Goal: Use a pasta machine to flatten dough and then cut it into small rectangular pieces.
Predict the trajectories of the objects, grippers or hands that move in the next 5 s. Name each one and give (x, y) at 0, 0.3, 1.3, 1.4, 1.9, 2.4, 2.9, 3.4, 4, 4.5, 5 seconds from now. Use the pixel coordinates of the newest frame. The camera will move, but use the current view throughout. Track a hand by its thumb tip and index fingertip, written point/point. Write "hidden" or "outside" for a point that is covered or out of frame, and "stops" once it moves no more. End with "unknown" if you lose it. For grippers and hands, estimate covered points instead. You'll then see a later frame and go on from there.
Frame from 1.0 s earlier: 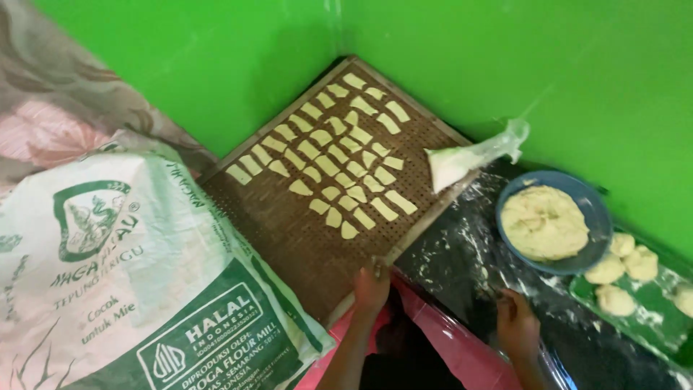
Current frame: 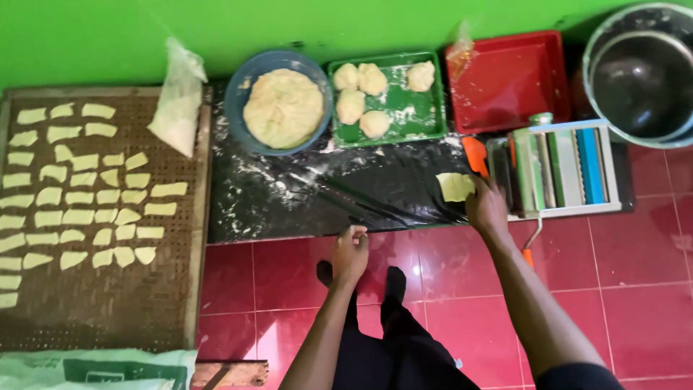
small rectangular dough piece: (444, 186) (444, 186) (455, 191) (454, 190) (402, 178) (258, 218) (116, 305) (69, 335) (88, 324) (68, 330) (59, 319)
small rectangular dough piece: (456, 187) (456, 187) (464, 190) (465, 187) (438, 163) (305, 184) (155, 257) (77, 316) (80, 312) (68, 314) (64, 295)
left hand: (363, 234)/(364, 229) (413, 216)/(412, 209) (450, 184)/(447, 181) (450, 183)/(445, 181) (405, 178)/(405, 173) (258, 216)/(256, 213) (117, 303)/(110, 299) (70, 338)/(66, 332) (88, 316)/(83, 320) (74, 320)/(63, 328) (84, 317)/(72, 323)
right hand: (473, 195)/(471, 176) (468, 192)/(463, 166) (471, 183)/(468, 177) (472, 179)/(470, 173) (440, 160)/(439, 150) (302, 182)/(299, 179) (146, 259)/(143, 256) (63, 318)/(56, 319) (62, 316)/(59, 315) (54, 312)/(41, 316) (91, 291)/(85, 288)

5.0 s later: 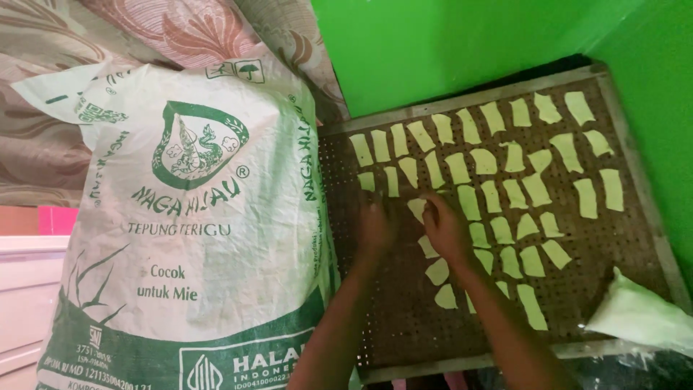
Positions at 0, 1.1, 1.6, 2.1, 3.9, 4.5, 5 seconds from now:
small rectangular dough piece: outside outside outside outside (404, 230) (412, 221) (429, 240)
left hand: (390, 201)/(378, 186) outside outside outside (401, 224)/(395, 216) (402, 223)/(393, 225) (409, 233)/(397, 227)
right hand: (426, 209)/(425, 196) outside outside outside unknown

